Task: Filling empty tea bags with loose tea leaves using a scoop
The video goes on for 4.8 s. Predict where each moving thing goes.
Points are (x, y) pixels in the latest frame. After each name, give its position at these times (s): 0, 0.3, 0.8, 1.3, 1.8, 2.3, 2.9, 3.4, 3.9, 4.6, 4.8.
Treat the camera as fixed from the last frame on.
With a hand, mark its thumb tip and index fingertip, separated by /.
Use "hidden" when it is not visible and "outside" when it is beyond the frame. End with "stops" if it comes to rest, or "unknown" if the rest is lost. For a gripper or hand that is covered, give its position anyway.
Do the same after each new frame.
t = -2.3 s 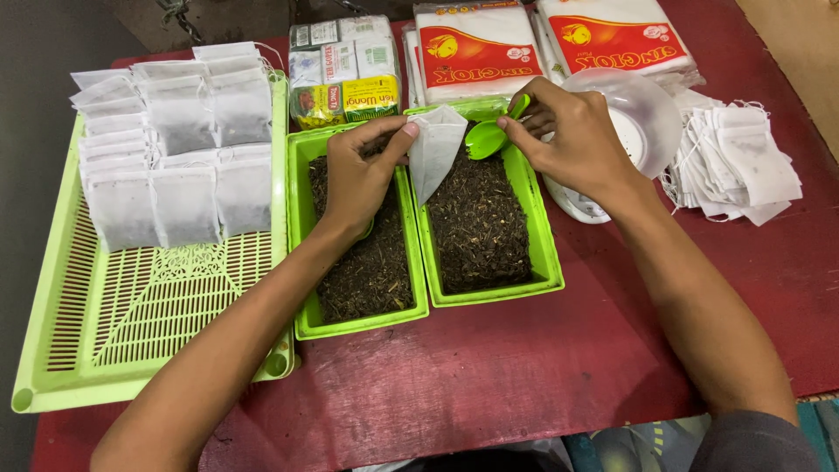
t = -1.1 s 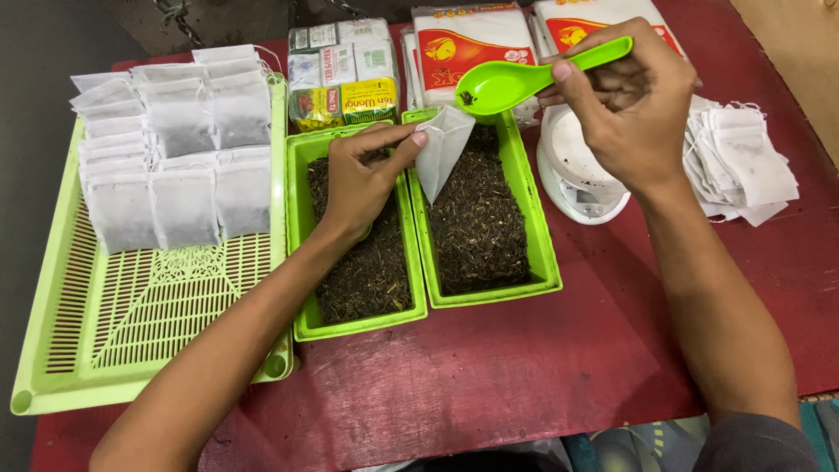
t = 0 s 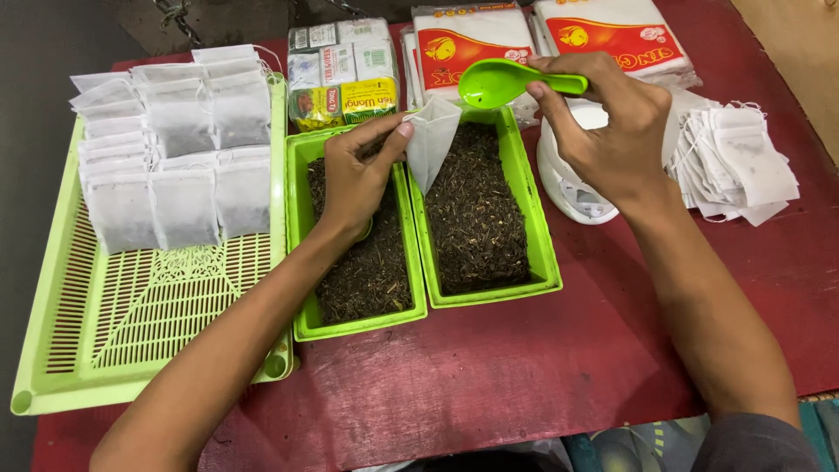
white drawstring tea bag: (430, 139) (417, 136) (407, 127) (410, 126) (415, 128) (436, 143) (444, 159) (437, 150) (413, 141) stops
green plastic scoop: (511, 83) (497, 129) (491, 140) (484, 142) (489, 132) (519, 90) (504, 95) (513, 83) (496, 101) (471, 119) (475, 121)
left hand: (410, 131)/(410, 114) (394, 120)/(401, 115) (381, 120)/(386, 113) (387, 120)/(390, 109) (396, 121)/(399, 115) (421, 137)/(417, 127) (428, 148)/(422, 134) (415, 135)/(415, 124) (389, 117)/(394, 113) stops
right hand: (532, 79)/(547, 70) (504, 126)/(520, 112) (496, 138)/(519, 126) (489, 139)/(509, 126) (497, 122)/(518, 108) (533, 75)/(543, 65) (526, 93)/(548, 74) (532, 86)/(546, 75) (507, 101)/(523, 89) (486, 127)/(488, 118) (492, 123)/(493, 113)

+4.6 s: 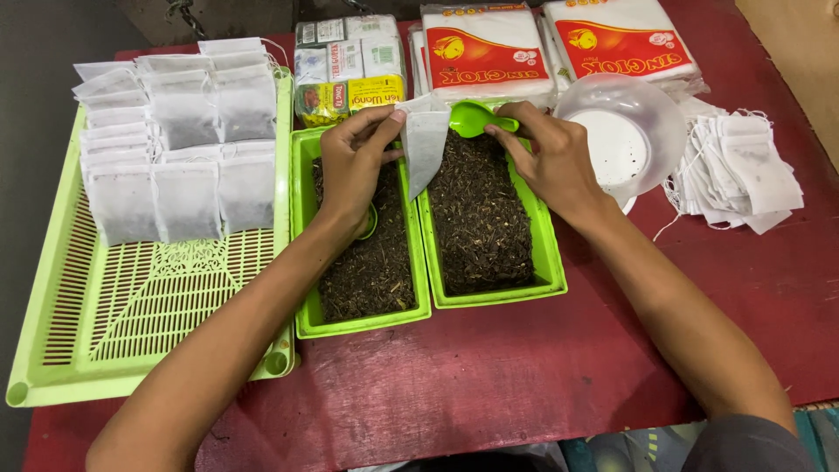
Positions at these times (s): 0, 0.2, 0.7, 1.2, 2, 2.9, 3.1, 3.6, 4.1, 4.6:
white drawstring tea bag: (423, 142) (425, 141) (450, 151) (449, 155) (457, 159) (438, 134) (439, 135) (439, 139) stops
green plastic scoop: (480, 119) (484, 121) (521, 90) (551, 75) (516, 105) (520, 137) (511, 138) (505, 140) (505, 140) (516, 117)
left hand: (401, 114)/(405, 110) (402, 113)/(406, 108) (439, 146)/(435, 132) (437, 139)/(430, 124) (440, 143)/(434, 128) (419, 127)/(415, 116) (423, 127)/(416, 122) (424, 127)/(415, 119) (425, 130)/(415, 121) (430, 131)/(421, 121)
right hand: (494, 128)/(497, 118) (501, 123)/(503, 113) (543, 80)/(561, 74) (578, 58)/(608, 56) (531, 117)/(550, 102) (527, 130)/(539, 110) (520, 132)/(536, 117) (515, 138)/(519, 120) (525, 123)/(527, 107) (542, 105)/(544, 89)

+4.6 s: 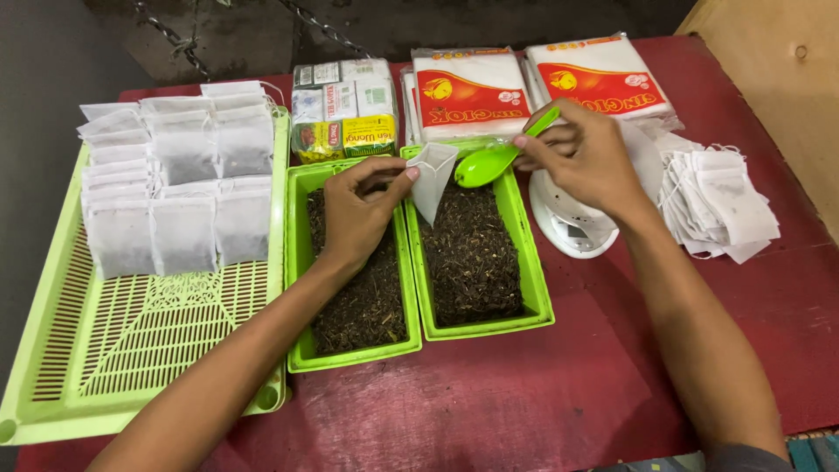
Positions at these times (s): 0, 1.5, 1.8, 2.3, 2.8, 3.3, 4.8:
white drawstring tea bag: (431, 178) (420, 169) (410, 158) (411, 160) (423, 170) (434, 184) (431, 178)
green plastic scoop: (499, 156) (505, 139) (480, 156) (476, 164) (487, 160) (525, 126) (481, 192)
left hand: (418, 170)/(410, 161) (408, 164)/(396, 162) (392, 152)/(388, 148) (394, 153)/(390, 145) (408, 165)/(403, 156) (427, 181)/(415, 179) (411, 165)/(409, 153)
right hand: (524, 146)/(525, 131) (516, 137)/(524, 127) (496, 161)/(491, 150) (488, 164)/(488, 153) (502, 152)/(518, 148) (546, 105)/(563, 108) (492, 180)/(488, 165)

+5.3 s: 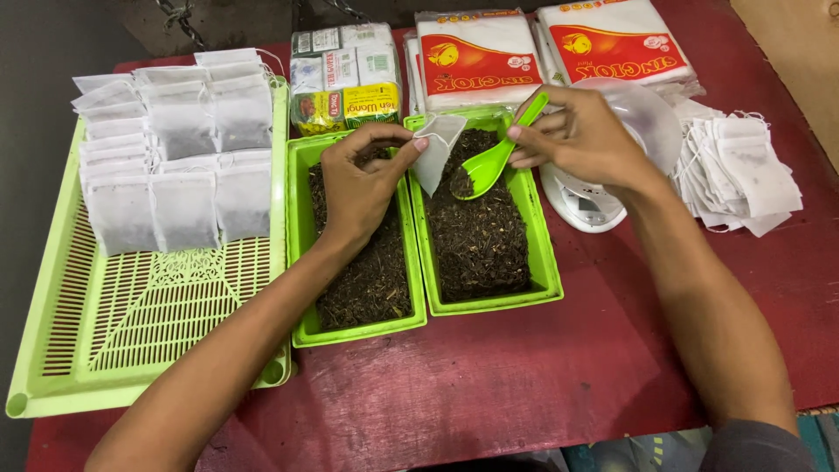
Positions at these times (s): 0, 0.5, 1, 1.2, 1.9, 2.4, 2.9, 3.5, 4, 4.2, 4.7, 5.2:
white drawstring tea bag: (437, 151) (443, 160) (445, 167) (441, 155) (436, 176) (449, 144) (455, 142) (457, 136) (454, 126) (458, 131) (463, 162) (457, 144)
green plastic scoop: (494, 157) (533, 99) (496, 110) (516, 108) (470, 196) stops
left hand: (422, 142)/(416, 138) (435, 156)/(424, 151) (436, 155)/(424, 147) (424, 145)/(419, 134) (426, 146)/(446, 135) (448, 169)/(445, 149) (452, 177)/(444, 151) (452, 183)/(446, 167) (440, 163)/(439, 145) (443, 164)/(439, 137) (444, 176)/(445, 154) (450, 163)/(447, 148)
right hand: (509, 134)/(533, 84) (556, 74)/(573, 71) (510, 126)/(525, 109) (534, 96)/(539, 90) (466, 189)/(458, 177) (462, 179)/(459, 135) (464, 182)/(452, 150) (465, 177)/(450, 148) (461, 176)/(454, 140) (466, 175)/(457, 148) (472, 172)/(454, 145) (463, 167)/(455, 157)

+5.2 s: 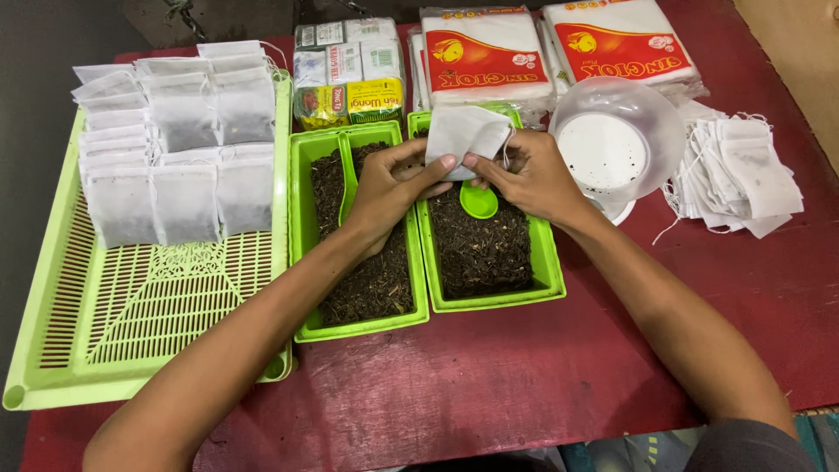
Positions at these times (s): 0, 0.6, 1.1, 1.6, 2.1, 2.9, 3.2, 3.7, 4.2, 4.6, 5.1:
white drawstring tea bag: (465, 142) (460, 142) (455, 151) (457, 143) (473, 145) (471, 146) (470, 146) (470, 147) (470, 152) (470, 161) (464, 148)
right hand: (471, 165)/(463, 154) (469, 166)/(466, 167) (468, 172)/(451, 144) (480, 145)/(467, 128) (480, 161)/(466, 140) (470, 165)/(470, 141) (469, 165)/(469, 141) (465, 169)/(461, 143) (469, 171)/(461, 146) (478, 172)/(462, 151) (472, 171)/(466, 172)

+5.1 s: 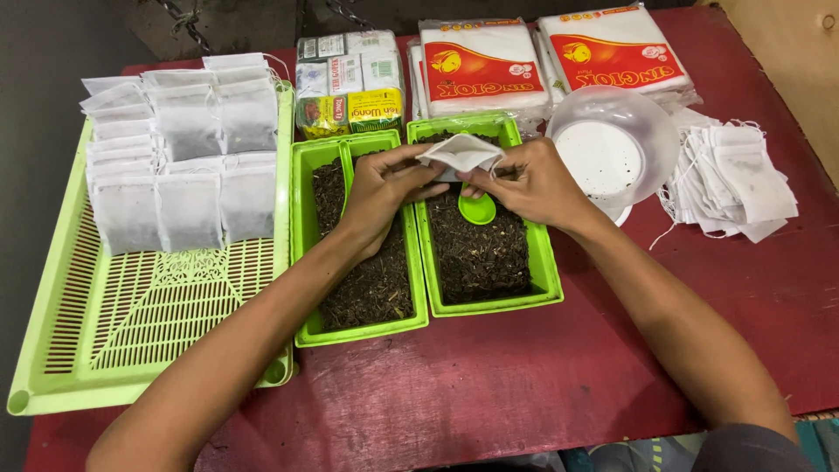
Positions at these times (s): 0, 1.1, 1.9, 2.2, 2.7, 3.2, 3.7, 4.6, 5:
white drawstring tea bag: (460, 156) (453, 149) (470, 168) (464, 157) (452, 171) (450, 165) (452, 156) (458, 165) (459, 161)
left hand: (442, 170)/(444, 147) (447, 168)/(449, 154) (452, 184)/(456, 168) (448, 168)/(449, 158) (440, 162)/(439, 148) (436, 151)/(438, 138) (435, 151)/(436, 137) (455, 183)/(455, 139) (450, 178)/(449, 165)
right hand: (468, 178)/(463, 178) (470, 165)/(457, 149) (469, 183)/(464, 165) (476, 174)/(465, 152) (471, 186)/(457, 164) (465, 179)/(457, 166) (479, 172)/(474, 156) (480, 177)/(471, 158) (464, 179)/(459, 152)

